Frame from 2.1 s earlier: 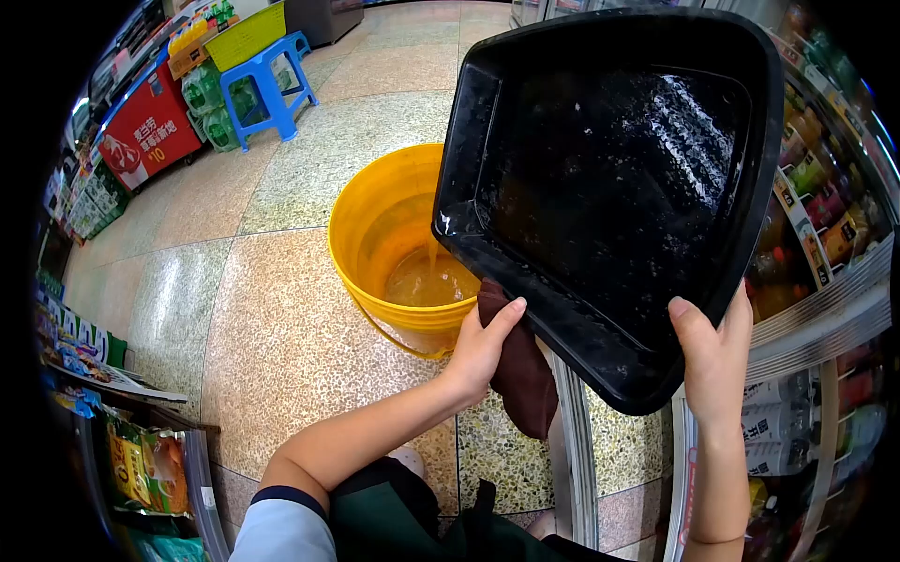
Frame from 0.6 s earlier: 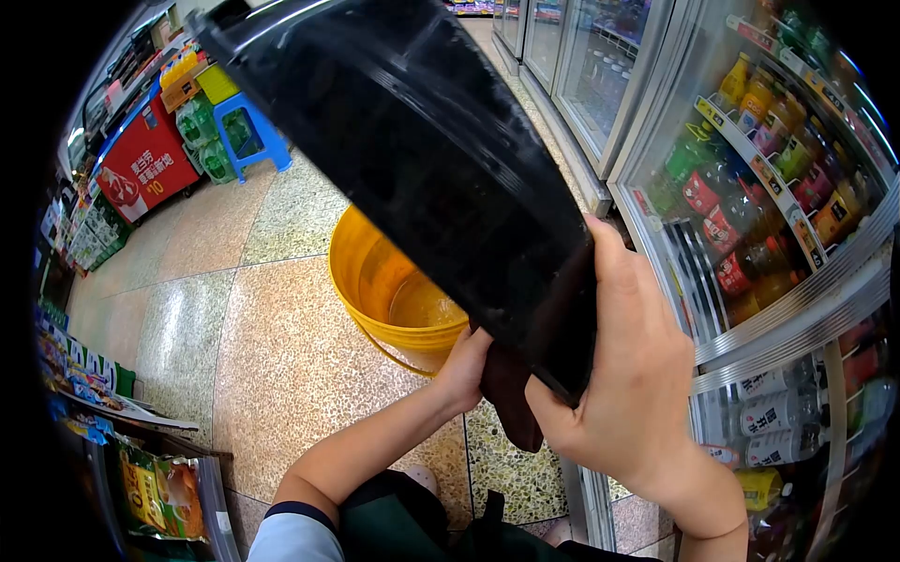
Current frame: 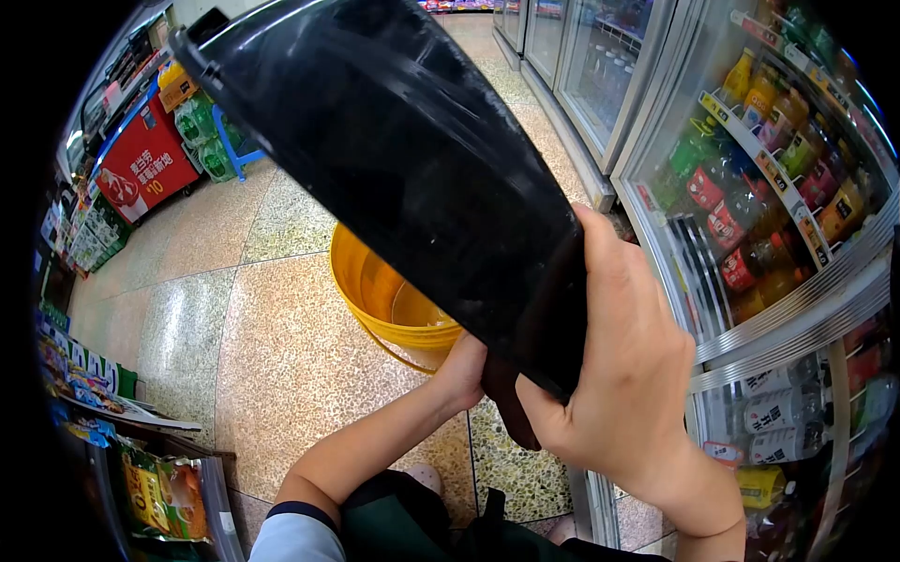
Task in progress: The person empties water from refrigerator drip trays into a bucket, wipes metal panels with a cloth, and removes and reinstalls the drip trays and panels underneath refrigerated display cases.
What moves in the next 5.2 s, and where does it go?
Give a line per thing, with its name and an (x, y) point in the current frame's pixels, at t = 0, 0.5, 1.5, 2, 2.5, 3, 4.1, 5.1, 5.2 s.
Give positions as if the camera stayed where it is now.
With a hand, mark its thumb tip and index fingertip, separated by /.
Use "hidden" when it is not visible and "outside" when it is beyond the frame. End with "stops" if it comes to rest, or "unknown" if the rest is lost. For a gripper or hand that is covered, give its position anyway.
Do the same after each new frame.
black plastic drip tray: (415, 183) (591, 219) (642, 425) (653, 449) (642, 469) (650, 461) hidden hidden hidden
dark brown cloth: (515, 392) (513, 388) (601, 477) (625, 494) (623, 498) (618, 469) (610, 472) (606, 457) (605, 457)
long silver metal panel: (593, 509) (593, 509) (593, 509) (593, 509) (593, 509) (593, 509) (593, 509) (634, 410) (635, 410)
right hand: (552, 355)/(589, 205) (656, 347)/(701, 268) (643, 506)/(632, 499) (657, 524)/(649, 523) (649, 538)/(646, 538) (666, 515)/(658, 520) (689, 516)/(682, 511) (623, 499)/(621, 493) (623, 498)/(623, 492)

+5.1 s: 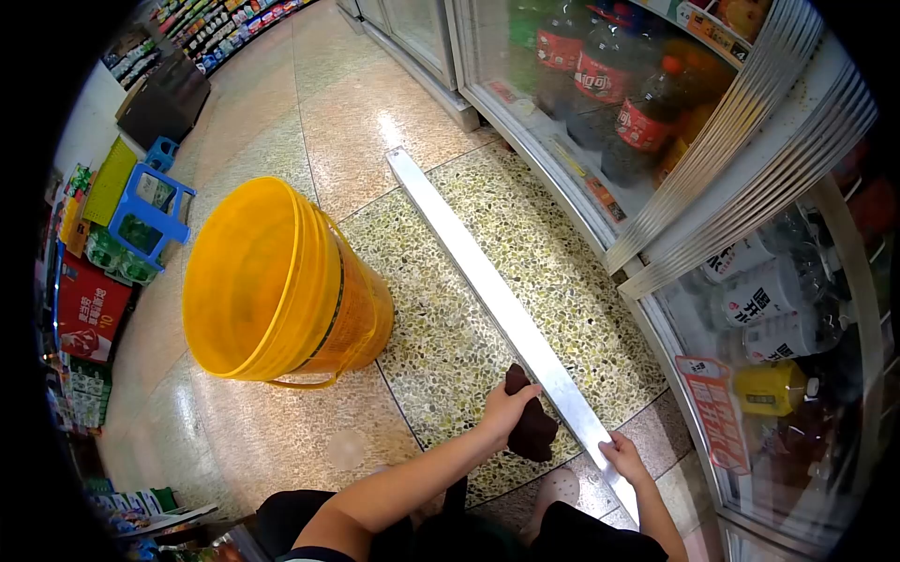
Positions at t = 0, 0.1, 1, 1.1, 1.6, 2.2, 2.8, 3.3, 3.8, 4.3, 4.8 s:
dark brown cloth: (532, 421) (533, 421) (560, 388) (547, 366) (496, 294) (440, 220) (562, 382) (469, 247) (411, 168) (441, 230) (563, 409)
long silver metal panel: (541, 358) (543, 358) (520, 326) (514, 316) (491, 285) (493, 301) (516, 325) (496, 299) (450, 244) (500, 298) (518, 341)
left hand: (539, 386)/(531, 386) (540, 386)/(533, 385) (524, 348)/(510, 336) (522, 349)/(508, 336) (532, 351)/(500, 326) (536, 354)/(504, 332) (508, 330)/(483, 323) (509, 310)/(480, 298) (510, 317)/(498, 304) (510, 310)/(481, 296) (528, 411)/(539, 373)
right hand: (598, 447)/(597, 437) (598, 446)/(599, 436) (571, 416)/(565, 391) (559, 394)/(552, 369) (513, 319)/(503, 292) (451, 237)/(448, 216) (568, 408)/(569, 386) (476, 263)/(477, 247) (416, 175)/(406, 164) (460, 240)/(444, 234) (581, 428)/(568, 415)

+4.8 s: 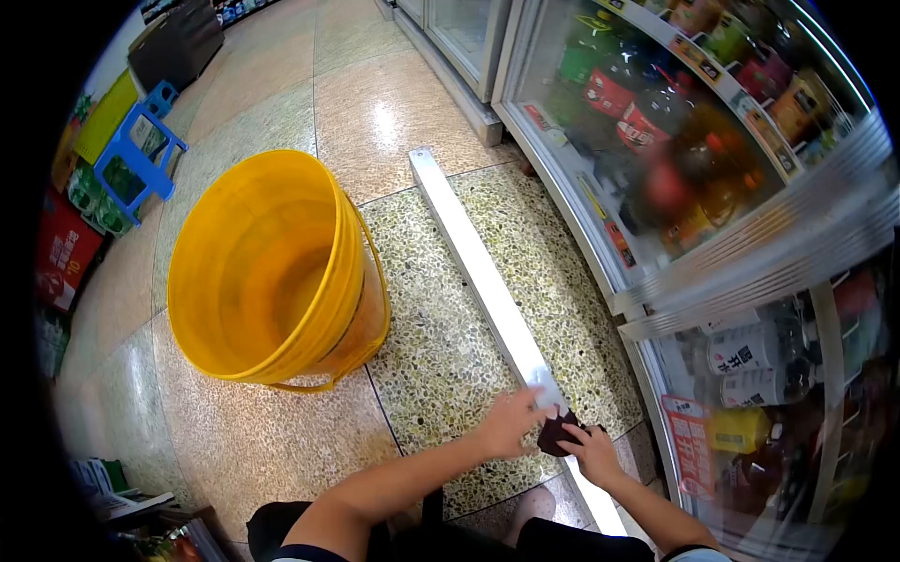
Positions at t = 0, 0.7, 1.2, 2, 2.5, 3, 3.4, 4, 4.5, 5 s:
dark brown cloth: (558, 434) (481, 343) (437, 215) (589, 355) (561, 302) (532, 166) (533, 117) (580, 351) (565, 405) (543, 424)
long silver metal panel: (532, 368) (543, 381) (516, 380) (594, 326) (580, 350) (589, 344) (587, 348) (573, 388) (606, 355) (646, 422)
left hand: (533, 435)/(551, 401) (481, 349)/(462, 337) (434, 225)/(412, 208) (564, 369)/(562, 330) (544, 325)/(529, 285) (512, 180)/(510, 145) (523, 116)/(523, 102) (562, 362)/(559, 347) (552, 417)/(553, 399) (538, 428)/(536, 411)
right hand: (574, 453)/(563, 440) (555, 442)/(576, 410) (589, 530)/(597, 497) (615, 496)/(645, 452) (606, 527)/(630, 478) (614, 540)/(643, 498) (621, 549)/(650, 509) (602, 498)/(618, 466) (612, 406)/(628, 374) (626, 452)/(648, 427)

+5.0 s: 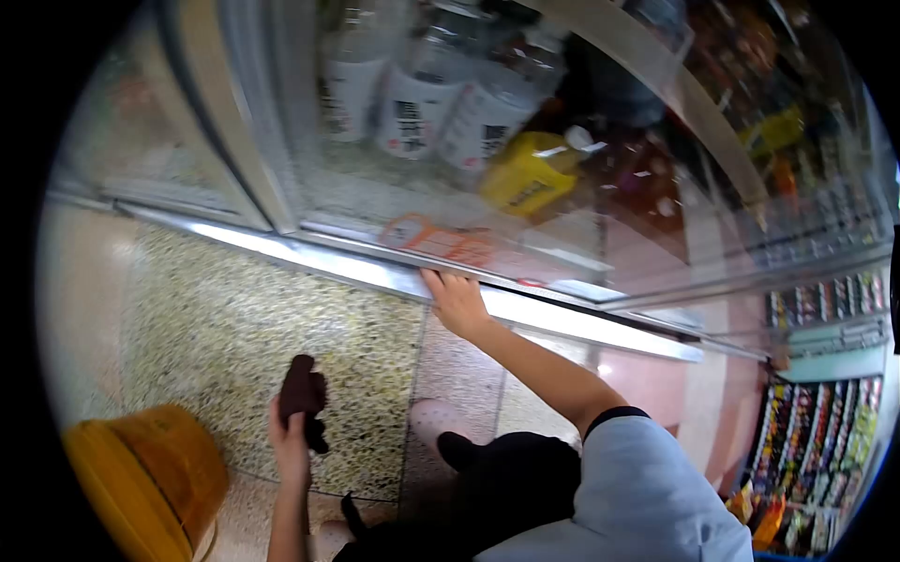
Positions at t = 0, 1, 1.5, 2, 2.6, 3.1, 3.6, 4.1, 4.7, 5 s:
dark brown cloth: (302, 396) (312, 395) (299, 377) (305, 334) (315, 288) (335, 262) (242, 417) hidden hidden (130, 483)
long silver metal panel: (401, 278) (460, 308) (458, 310) (365, 311) (352, 279) (349, 257) (284, 237) stops
left hand: (297, 408)/(288, 391) (303, 401)/(288, 388) (293, 381)/(278, 371) (304, 342)/(298, 333) (314, 292)/(309, 282) (332, 266)/(329, 256) (245, 427)/(244, 406) unknown
right hand: (437, 309)/(427, 269) (505, 335)/(509, 301) (510, 324)/(509, 302) (524, 336)/(522, 332) (502, 318)/(501, 288) (513, 302)/(516, 286) (483, 352)/(479, 323) (177, 531)/(148, 525) unknown

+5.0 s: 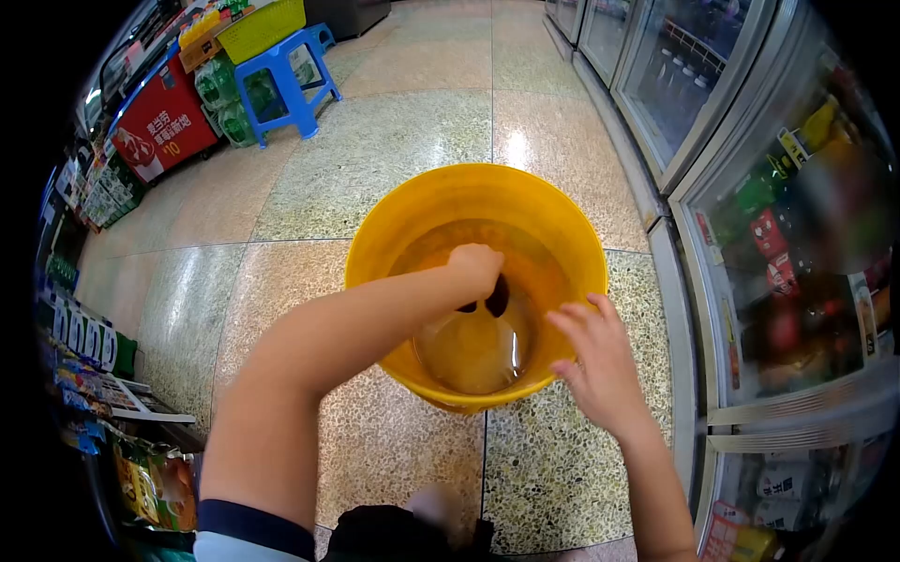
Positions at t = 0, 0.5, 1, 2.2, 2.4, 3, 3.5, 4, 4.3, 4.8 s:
dark brown cloth: (492, 295) (484, 313) (476, 270) (493, 295) (480, 268) (555, 333) (624, 463) (665, 470) (641, 495) (615, 531)
left hand: (484, 293)/(492, 269) (475, 324)/(474, 319) (491, 228)/(489, 222) (514, 225)/(486, 225) (521, 227)/(493, 231) (546, 249)/(569, 273) (603, 471)/(625, 443) outside/(621, 546) outside/(588, 542) outside/(579, 549)
right hand: (547, 366)/(559, 315) (547, 361)/(556, 311) (497, 326)/(551, 241) (467, 331)/(458, 306) (453, 299)/(462, 280) (593, 343)/(612, 307) (641, 484)/(625, 457) (639, 491)/(642, 482) (641, 524)/(640, 514) (616, 561)/(614, 555)

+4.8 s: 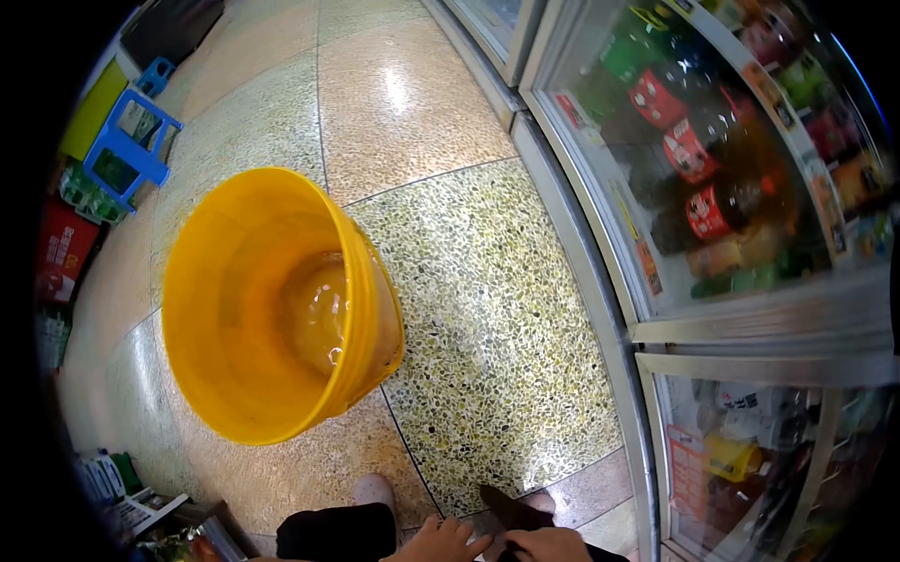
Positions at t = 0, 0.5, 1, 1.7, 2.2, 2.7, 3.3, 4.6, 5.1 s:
dark brown cloth: (512, 514) outside hidden hidden hidden hidden outside outside outside
yellow plastic bucket: (281, 306) (281, 306) (281, 306) (281, 306) (281, 306) (281, 306) (281, 306) (309, 297) (316, 326)
left hand: outside/(481, 534) outside unknown
right hand: (519, 548)/(516, 541) outside unknown

